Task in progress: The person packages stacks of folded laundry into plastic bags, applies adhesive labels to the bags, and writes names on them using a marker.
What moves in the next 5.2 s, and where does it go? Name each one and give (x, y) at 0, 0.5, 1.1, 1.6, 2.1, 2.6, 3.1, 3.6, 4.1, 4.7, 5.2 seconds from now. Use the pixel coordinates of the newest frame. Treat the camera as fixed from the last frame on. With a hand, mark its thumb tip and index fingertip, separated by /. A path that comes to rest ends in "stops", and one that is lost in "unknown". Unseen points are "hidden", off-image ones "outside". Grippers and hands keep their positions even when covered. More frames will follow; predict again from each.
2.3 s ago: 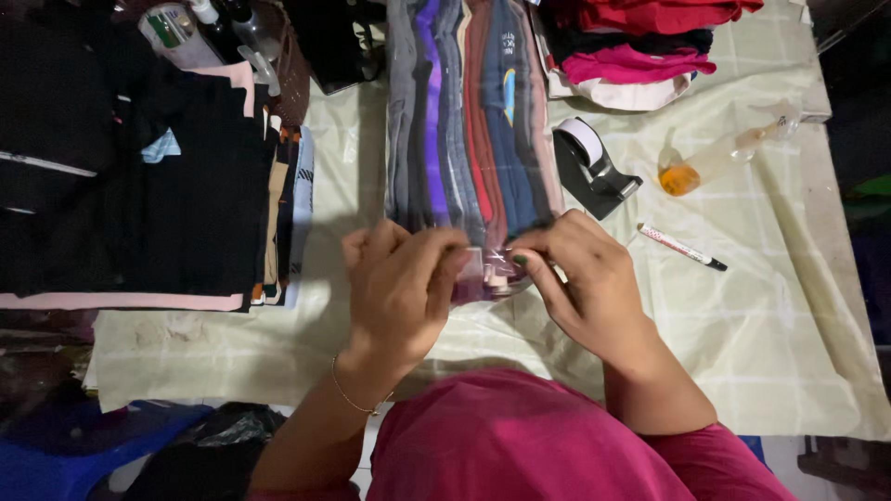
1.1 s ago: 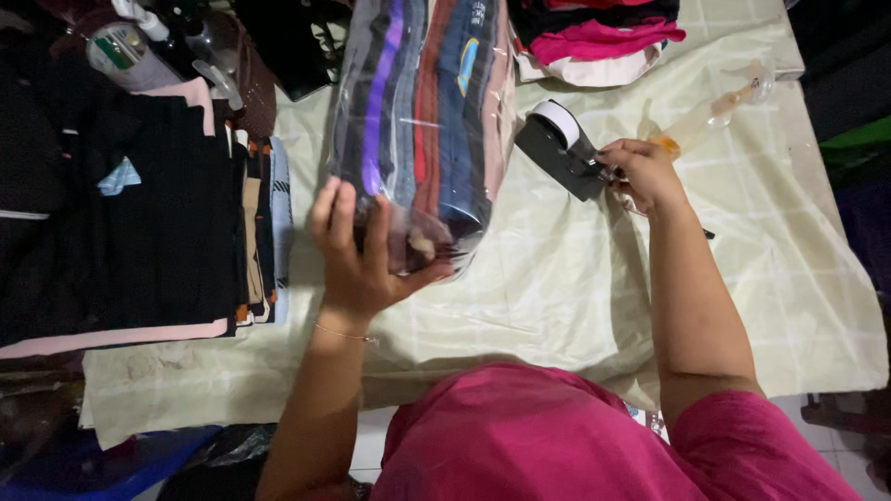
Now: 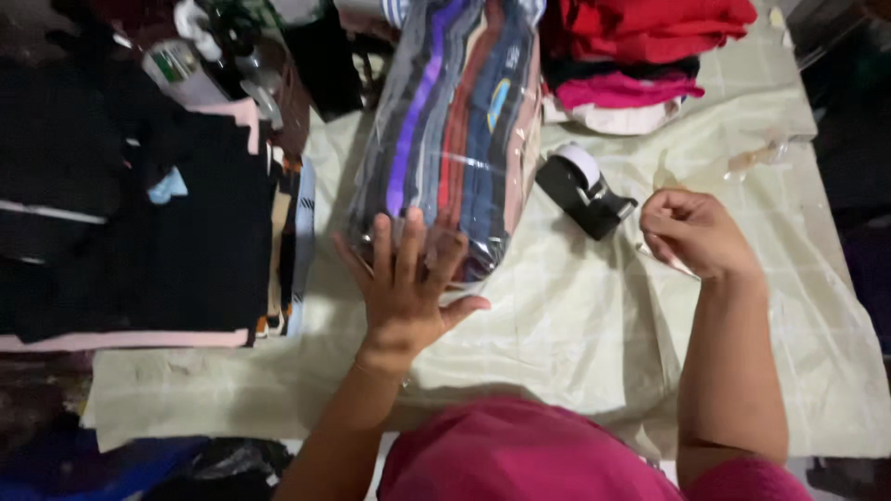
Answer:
clear plastic bag of folded laundry: (448, 139) (442, 128) (442, 145) (446, 148) (443, 149) (442, 156) (447, 157) (450, 143) (409, 296) (470, 285) (470, 259)
left hand: (497, 313)/(462, 247) (512, 304)/(481, 245) (434, 295)/(384, 259) (414, 274)/(359, 219) (417, 274)/(364, 220) (375, 264)/(368, 239) (364, 233)/(372, 244) (450, 298)/(382, 254) (372, 378)/(387, 393) (269, 366)/(282, 330) (386, 287)/(376, 258)
right hand: (660, 226)/(663, 232) (458, 262)/(476, 241) (603, 188)/(623, 182) (634, 196)/(639, 200) (644, 227)/(653, 231) (517, 235)/(529, 240) (443, 163)/(490, 120) (554, 138)/(549, 119) (452, 268)/(455, 225) (583, 347)/(586, 283) (527, 325)/(533, 286)

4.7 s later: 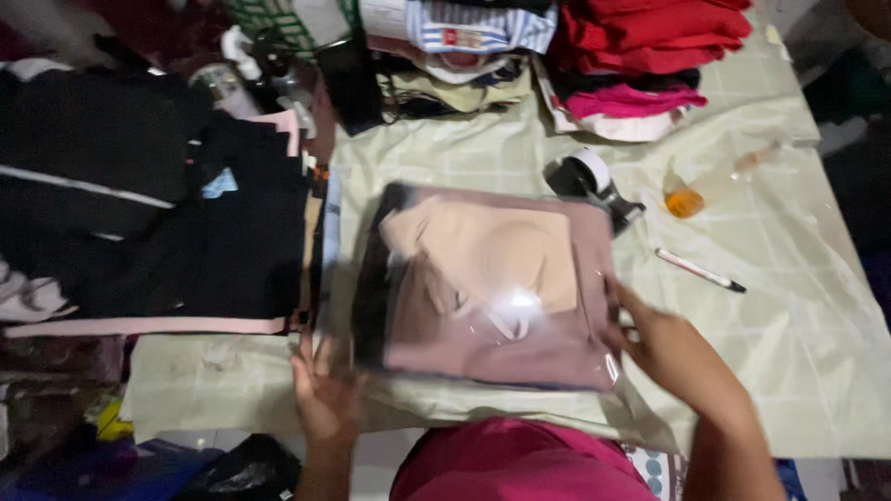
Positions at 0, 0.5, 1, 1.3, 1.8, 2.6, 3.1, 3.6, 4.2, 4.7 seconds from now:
clear plastic bag of folded laundry: (490, 285) (490, 258) (486, 247) stops
white paper receipt label: (383, 17) (383, 17) (383, 17) (383, 17) (370, 19) (405, 93) (489, 231) (516, 253) (536, 260) (538, 272)
left hand: (300, 366)/(310, 334) (411, 286)/(400, 262) (347, 33)/outside outside outside (387, 96)/(394, 34) (474, 194)/(452, 156) (454, 166)/(447, 150) (478, 204)/(469, 180) (529, 215)/(529, 213)
right hand: (603, 341)/(602, 281) (548, 318)/(552, 281) (534, 326)/(539, 288) (540, 332)/(542, 293) (540, 332)/(539, 293) (549, 328)/(555, 285) (505, 242)/(519, 195) (531, 263)/(521, 227) (558, 278)/(555, 243) (558, 294)/(552, 265)

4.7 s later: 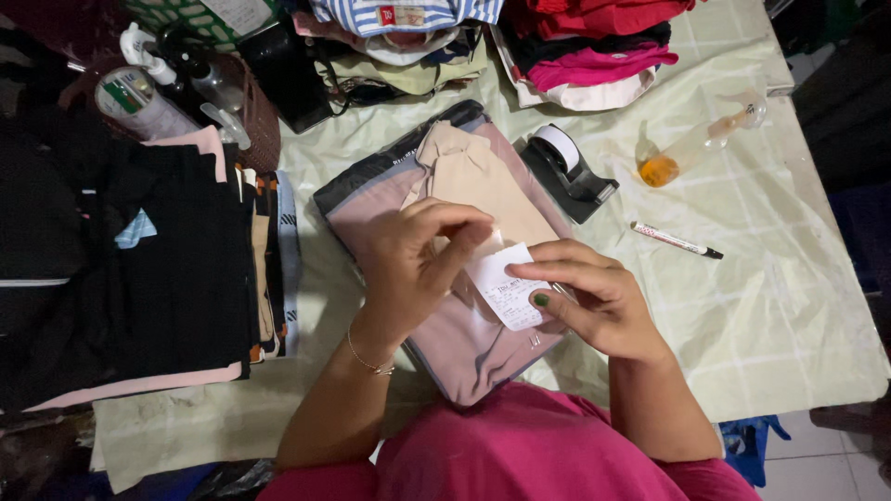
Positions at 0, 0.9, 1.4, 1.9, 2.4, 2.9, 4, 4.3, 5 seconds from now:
white paper receipt label: (511, 285) (517, 270) (516, 278) (479, 236) (455, 214) (463, 208) (462, 212) (457, 214) (452, 217)
left hand: (494, 232)/(494, 228) (505, 282)/(512, 273) (505, 260)/(494, 212) (448, 203)/(460, 201) (428, 189)/(436, 187) (471, 238)/(466, 205) (465, 245)/(471, 211) (461, 247)/(465, 215) (459, 246)/(465, 215)
right hand: (534, 305)/(525, 276) (538, 288)/(526, 256) (540, 296)/(526, 266) (514, 275)/(502, 257) (486, 245)/(475, 227) (601, 196)/(599, 182) (626, 199)/(642, 203) (485, 157)/(496, 156) (423, 193)/(428, 173)

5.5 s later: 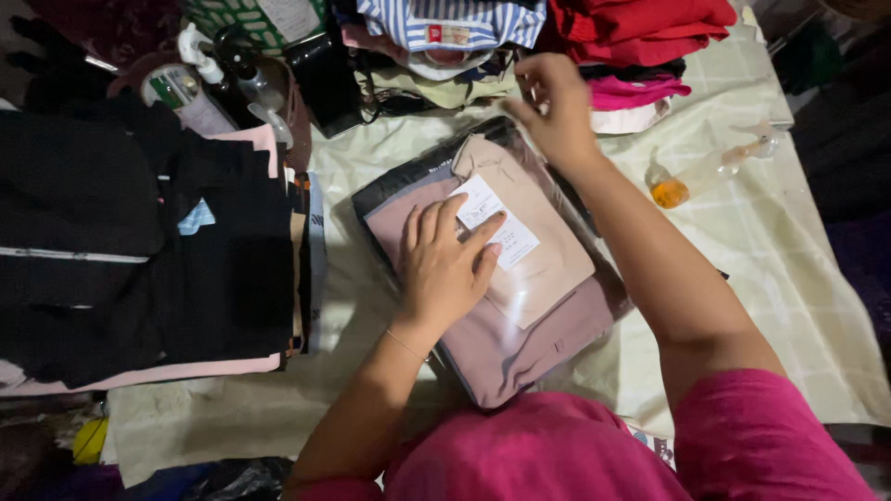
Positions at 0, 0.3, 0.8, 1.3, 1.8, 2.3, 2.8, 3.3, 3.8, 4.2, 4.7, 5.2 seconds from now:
clear plastic bag of folded laundry: (487, 264) (487, 264) (487, 264) (487, 264) (487, 264) (487, 264) (487, 264) (487, 264) (487, 264) (478, 257) (497, 235) (489, 239)
white paper receipt label: (494, 221) (510, 223) (514, 223) (512, 225) (511, 224) (507, 226) (487, 210) (500, 226) (502, 211) stops
white and red marker with black cap: (697, 250) (697, 250) (697, 250) (697, 250) (697, 250) (697, 250) (697, 250) (697, 250) (697, 250) (697, 250) (717, 274) (667, 379)
left hand: (498, 252)/(502, 223) (503, 251)/(499, 200) (500, 252)/(517, 214) (500, 253)/(520, 220) (497, 252)/(519, 220) (500, 253)/(519, 219) (504, 256)/(499, 240) (501, 252)/(521, 219) (537, 341)/(548, 275) (390, 339)/(354, 314) (519, 373)/(481, 320) (579, 424)/(565, 411)
right hand: (509, 114)/(517, 79) (622, 171)/(628, 168) (616, 204)/(615, 202) (647, 232)/(645, 241) (622, 227)/(635, 241) (640, 234)/(644, 234) (520, 274)/(531, 258) (595, 210)/(636, 200) (622, 263)/(626, 262) (602, 256)/(584, 255) (702, 270)/(708, 262) (606, 404)/(617, 388)

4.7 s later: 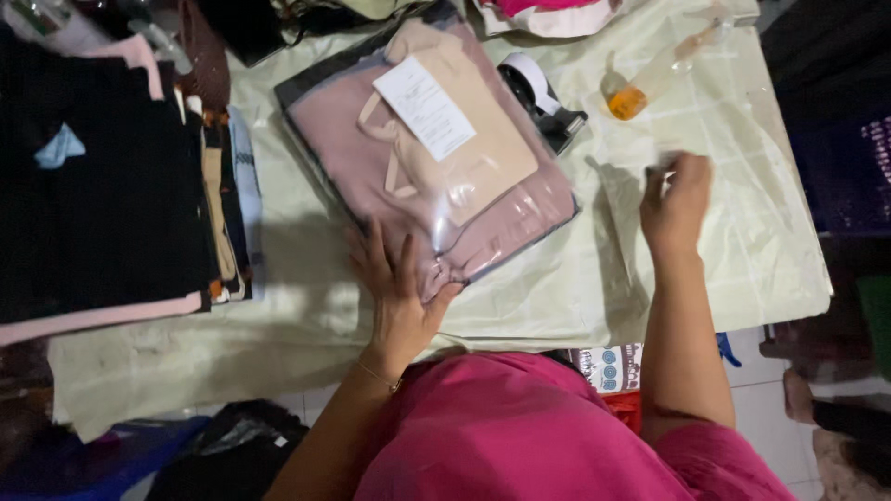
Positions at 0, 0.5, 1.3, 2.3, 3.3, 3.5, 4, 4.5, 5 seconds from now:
white and red marker with black cap: (665, 175) (585, 268) (525, 238) (525, 238) (565, 214) (565, 215) (567, 215) (574, 209) (587, 200)
left hand: (466, 295)/(420, 244) (520, 336)/(510, 327) (452, 283)/(417, 279) stops
right hand: (658, 179)/(663, 169) (543, 313)/(555, 297) (504, 263)/(511, 242) (498, 260)/(503, 247) (542, 231)/(547, 217) (538, 234)/(542, 220) (546, 236)/(548, 220) (545, 229)/(550, 214) (562, 220)/(565, 207)

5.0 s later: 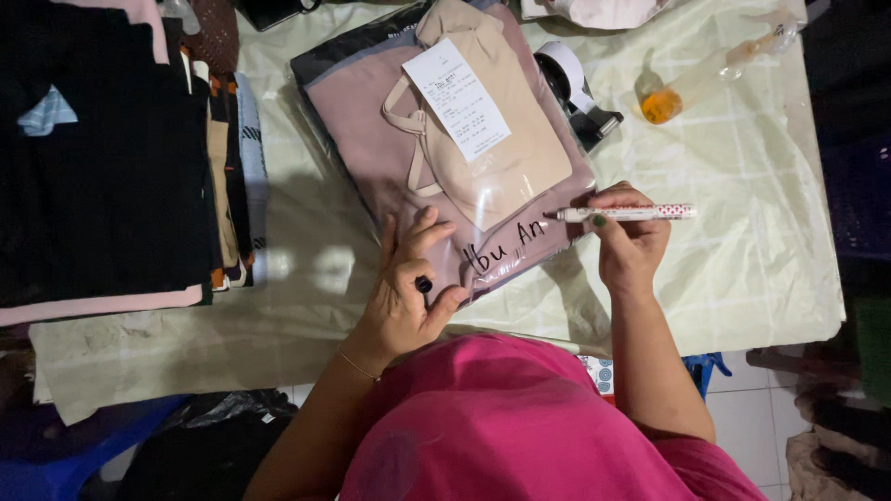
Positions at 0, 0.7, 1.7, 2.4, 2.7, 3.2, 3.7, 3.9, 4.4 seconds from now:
clear plastic bag of folded laundry: (445, 146) (445, 146) (445, 146) (445, 146) (462, 151) (530, 194) (835, 319) (794, 297) (831, 192)
white and red marker with black cap: (622, 213) (634, 213) (591, 284) (605, 244) (588, 228) stops
left hand: (470, 298)/(439, 285) (472, 300)/(440, 286) (526, 318)/(496, 295) (414, 273)/(374, 216) (355, 216)/(340, 197) (522, 358)/(433, 244) (683, 384)/(727, 261) (697, 342)/(695, 248) (718, 280)/(737, 216)
right hand: (590, 230)/(594, 216) (602, 227)/(606, 215) (547, 316)/(547, 290) (607, 222)/(608, 226) (607, 156)/(579, 154) (620, 296)/(616, 249) (767, 426)/(807, 409) (843, 411)/(841, 393) outside

